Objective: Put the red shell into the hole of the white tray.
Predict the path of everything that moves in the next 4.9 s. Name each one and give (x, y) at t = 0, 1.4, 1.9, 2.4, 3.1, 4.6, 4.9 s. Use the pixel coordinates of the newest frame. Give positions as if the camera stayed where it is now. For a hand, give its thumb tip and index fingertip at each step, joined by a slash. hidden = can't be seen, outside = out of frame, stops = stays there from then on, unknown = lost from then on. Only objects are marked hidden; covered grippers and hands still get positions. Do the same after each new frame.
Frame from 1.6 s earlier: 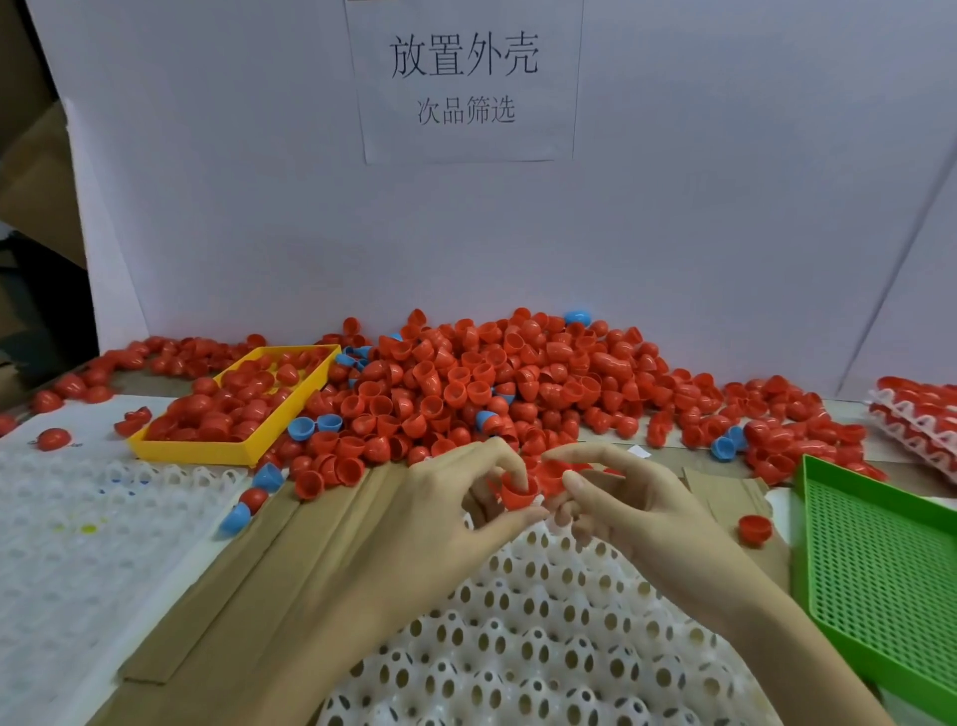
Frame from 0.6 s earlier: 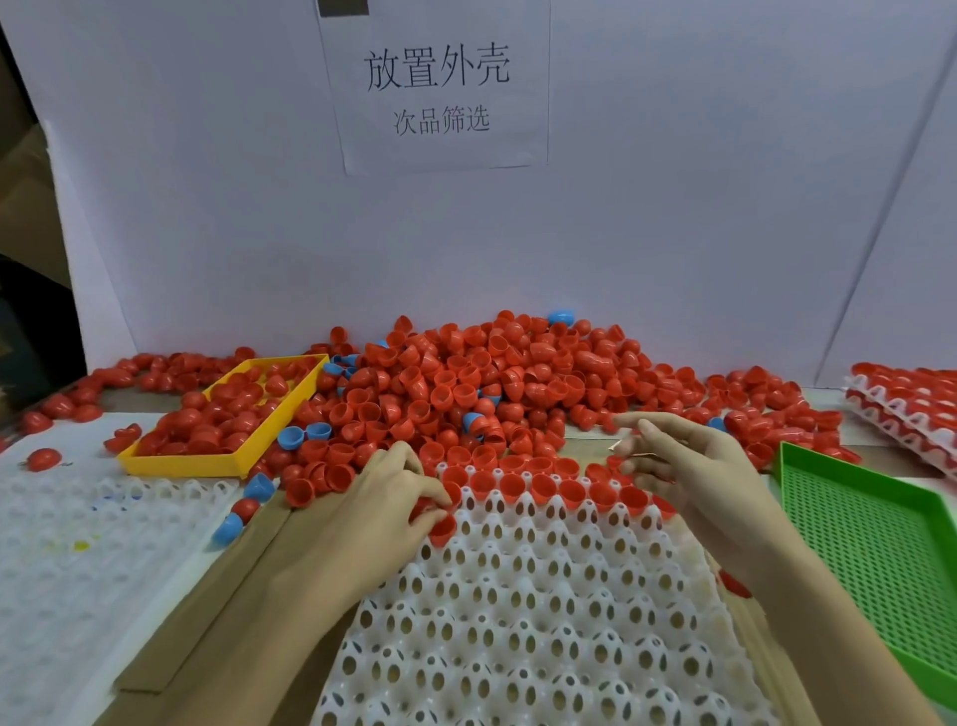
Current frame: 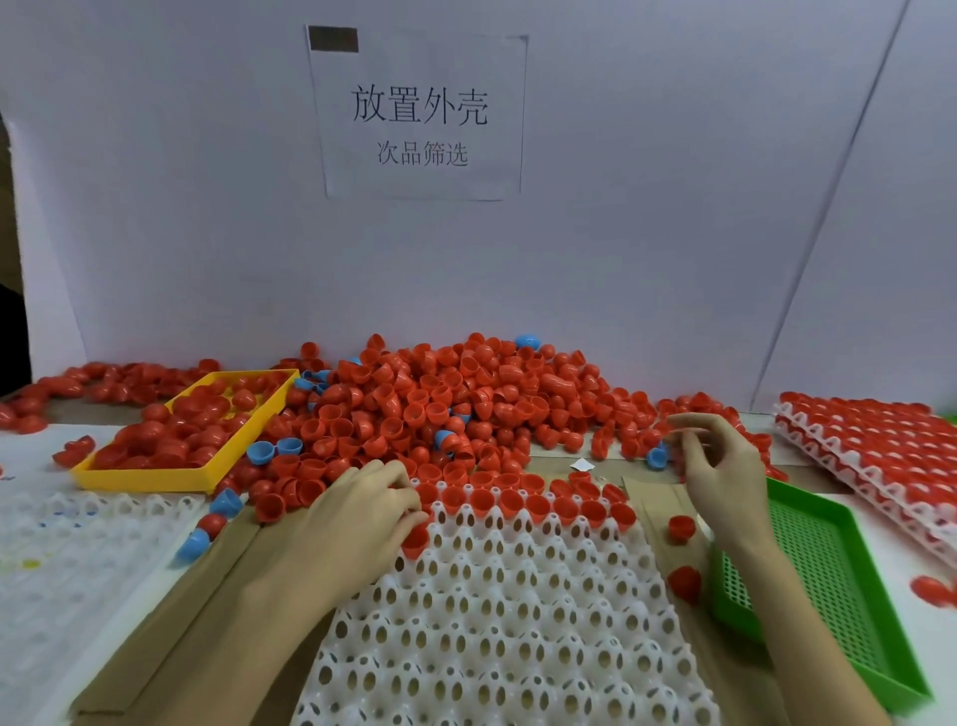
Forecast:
red hinged plastic shell: hidden (603, 450) (547, 448) (491, 485) (438, 526) (446, 530) (446, 530)
left hand: (432, 499)/(438, 493) (443, 504)/(433, 518) (450, 489)/(459, 441) (484, 499)/(502, 452) (447, 519)/(455, 505) (427, 490)/(420, 498) (429, 492)/(423, 497)
right hand: (687, 434)/(669, 423) (597, 457)/(594, 440) (556, 421)/(551, 427) (539, 445)/(501, 476) (583, 451)/(554, 461) (538, 428)/(515, 429) (564, 414)/(548, 398)

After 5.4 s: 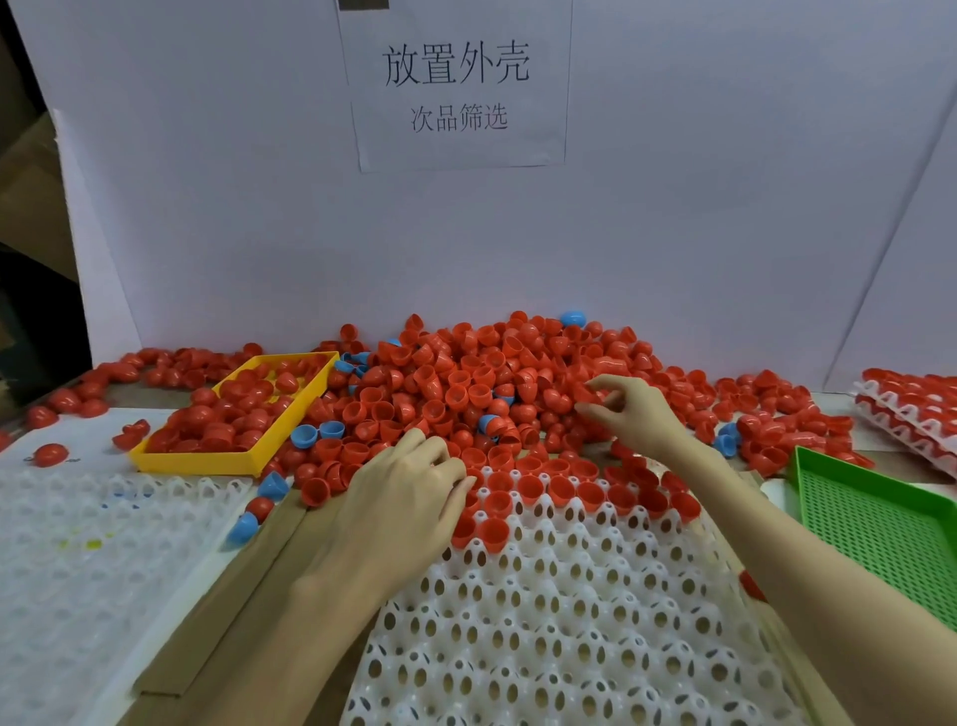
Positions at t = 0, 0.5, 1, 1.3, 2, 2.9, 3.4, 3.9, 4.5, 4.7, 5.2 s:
red hinged plastic shell: (592, 404) (590, 457) (547, 475) (557, 463) (542, 490) (523, 531) (534, 531) stops
red hinged plastic shell: hidden hidden hidden hidden hidden hidden hidden hidden (654, 427) (632, 411) (554, 506)
left hand: (470, 476)/(464, 485) (526, 482)/(534, 447) (561, 499)/(549, 449) (552, 489)/(554, 455) (540, 511)/(542, 462) (541, 524)/(535, 522) (547, 526)/(548, 511) (514, 498)/(500, 513) (502, 495)/(488, 507) (499, 482)/(489, 490) (566, 529)/(566, 485)
right hand: (579, 405)/(585, 385) (580, 478)/(587, 450) (568, 508)/(555, 461) (582, 487)/(562, 449) (552, 496)/(544, 469) (697, 421)/(680, 405) (673, 436)/(643, 425) (614, 461)/(619, 462) (653, 438)/(648, 427) (647, 421)/(649, 399) (574, 509)/(566, 496)

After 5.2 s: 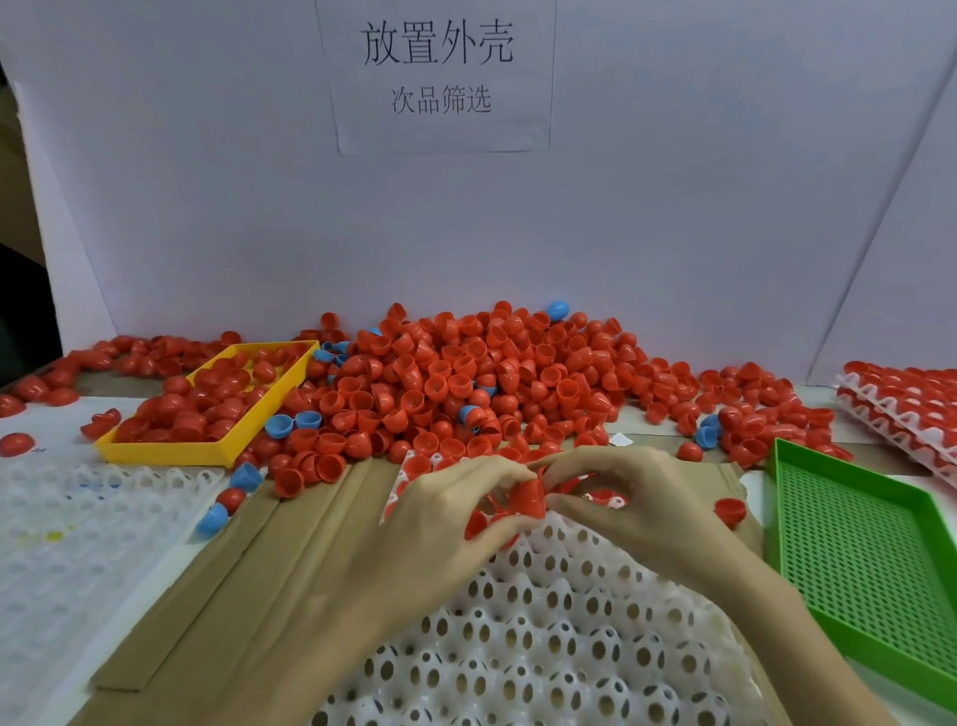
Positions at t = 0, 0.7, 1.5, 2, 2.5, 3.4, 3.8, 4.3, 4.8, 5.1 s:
red hinged plastic shell: (526, 497) (539, 521) (538, 526) (496, 514) stops
red hinged plastic shell: hidden hidden hidden hidden hidden (528, 475) (506, 473) (471, 457) (436, 461) (399, 447)
red hinged plastic shell: hidden hidden hidden hidden (569, 392) (556, 446) (572, 440) hidden hidden hidden
left hand: (538, 520)/(539, 476) (515, 489)/(512, 435) (538, 551)/(555, 516) (479, 489)/(477, 502) (474, 486)/(467, 505) (540, 491)/(538, 450) (501, 454)/(514, 432) (464, 432)/(476, 416) (444, 433)/(448, 416) (405, 439)/(408, 424)
right hand: (548, 500)/(540, 487) (542, 511)/(529, 487) (548, 509)/(538, 512) (589, 402)/(567, 362) (562, 396)/(566, 385) (568, 457)/(548, 445) (590, 446)/(567, 426) (556, 376)/(555, 332) (488, 428)/(477, 420) (346, 360)/(372, 321)

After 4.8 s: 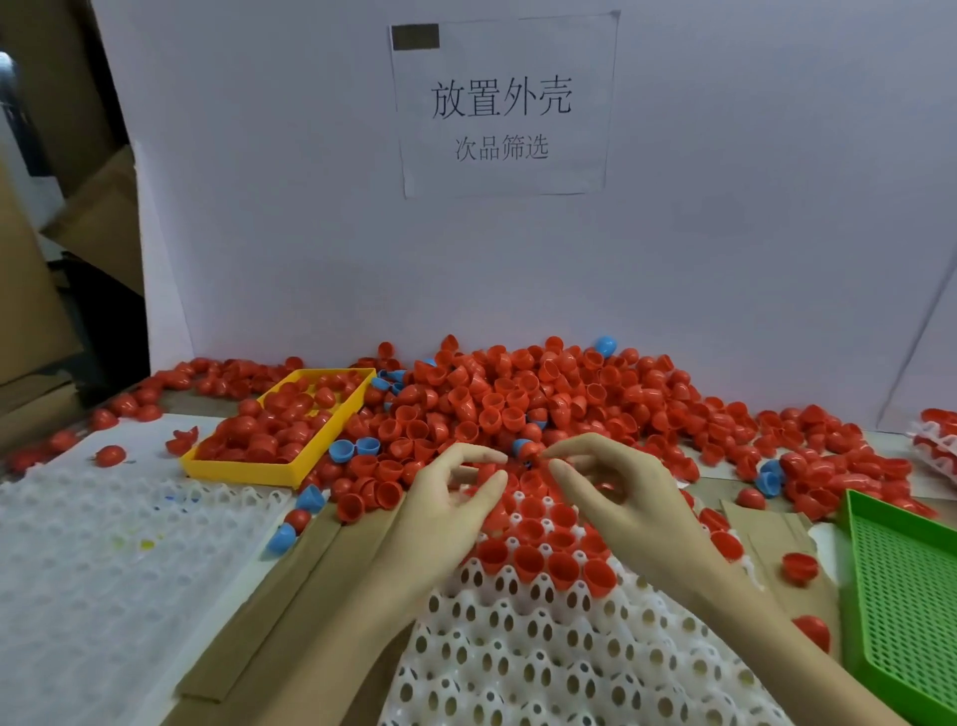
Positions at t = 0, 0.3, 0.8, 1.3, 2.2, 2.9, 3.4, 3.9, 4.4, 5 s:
red hinged plastic shell: (490, 494) (450, 478) (452, 476) (527, 485) (602, 521) (635, 578) stops
red hinged plastic shell: hidden hidden hidden hidden hidden hidden hidden hidden (650, 466) (612, 555)
left hand: (506, 468)/(509, 451) (465, 472)/(467, 456) (443, 452)/(464, 428) (529, 469)/(531, 482) (582, 516)/(567, 484) (470, 486)/(464, 482) (473, 488)/(468, 485) (473, 484)/(469, 487) (477, 489)/(473, 497) (636, 575)/(640, 535)
right hand: (551, 467)/(540, 458) (419, 395)/(443, 359) (486, 437)/(466, 429) (533, 496)/(530, 472) (606, 533)/(599, 517) (635, 567)/(624, 559) (684, 451)/(657, 450) (673, 455)/(649, 462) (653, 461)/(651, 461) (654, 547)/(645, 549)

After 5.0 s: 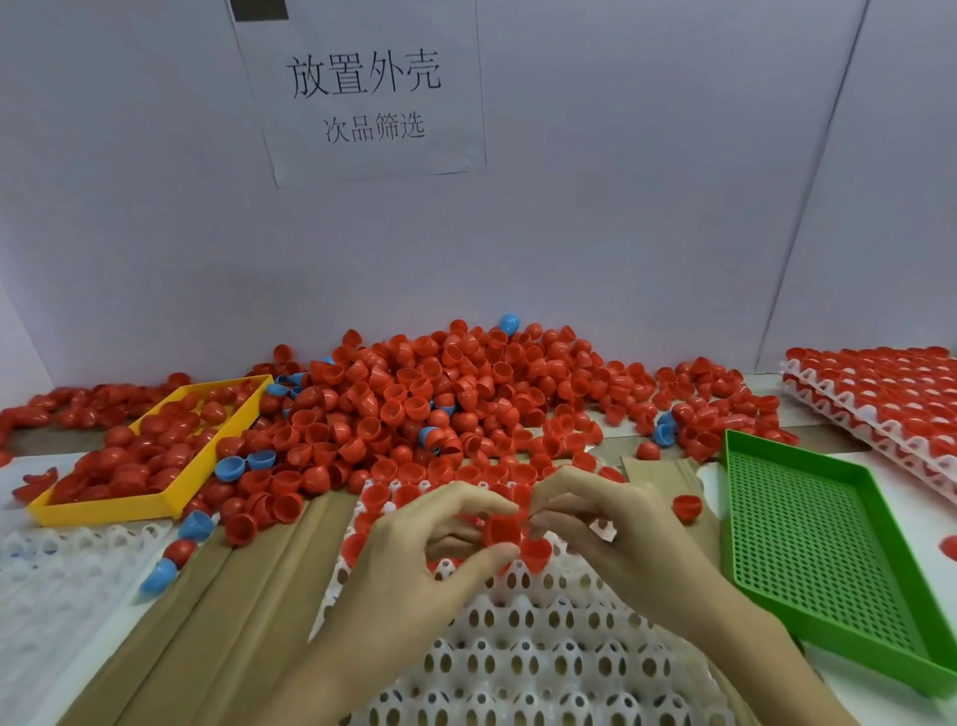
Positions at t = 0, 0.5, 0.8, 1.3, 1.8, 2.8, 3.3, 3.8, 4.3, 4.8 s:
red hinged plastic shell: (505, 530) (540, 505) (575, 535) (567, 544) stops
red hinged plastic shell: hidden hidden hidden hidden hidden (477, 511) (479, 543) (603, 517) (601, 543) (598, 538)
left hand: (516, 547)/(518, 507) (531, 573)/(536, 506) (409, 500)/(410, 493) (405, 501)/(401, 502) (400, 483)/(399, 484) (487, 515)/(489, 487) (476, 519)/(493, 464) (405, 460)/(430, 461) (387, 452)/(414, 458) (366, 442)/(391, 449)
right hand: (539, 516)/(531, 518) (556, 513)/(543, 494) (576, 531)/(559, 522) (551, 541)/(549, 534) (587, 429)/(563, 419) (497, 507)/(487, 497) (488, 538)/(477, 512) (603, 518)/(598, 509) (596, 546)/(582, 532) (637, 440)/(603, 437)

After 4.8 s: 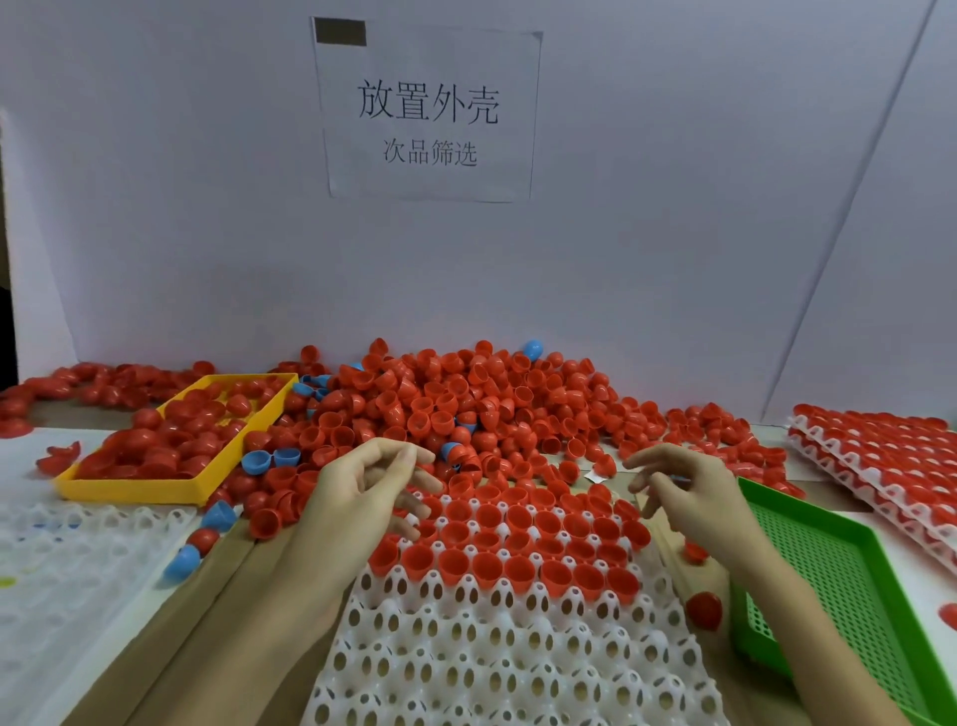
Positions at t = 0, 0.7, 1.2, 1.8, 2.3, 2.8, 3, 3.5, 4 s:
red hinged plastic shell: hidden (575, 436) (620, 468) (541, 552) (526, 574) (651, 551) (645, 600) (640, 590) (656, 574)
left hand: (411, 452)/(433, 460) (416, 463)/(438, 477) (436, 475)/(456, 495) (525, 542)/(521, 532) (525, 528)/(533, 513) (423, 453)/(445, 468) (409, 447)/(428, 466) (412, 446)/(433, 469) (421, 475)/(423, 501)
right hand: (659, 478)/(628, 472) (570, 444)/(571, 439) (622, 472)/(622, 461) (541, 563)/(539, 543) (534, 572)/(527, 546) (648, 553)/(647, 546) (636, 589)/(637, 581) (641, 583)/(639, 579) (652, 578)/(649, 567)

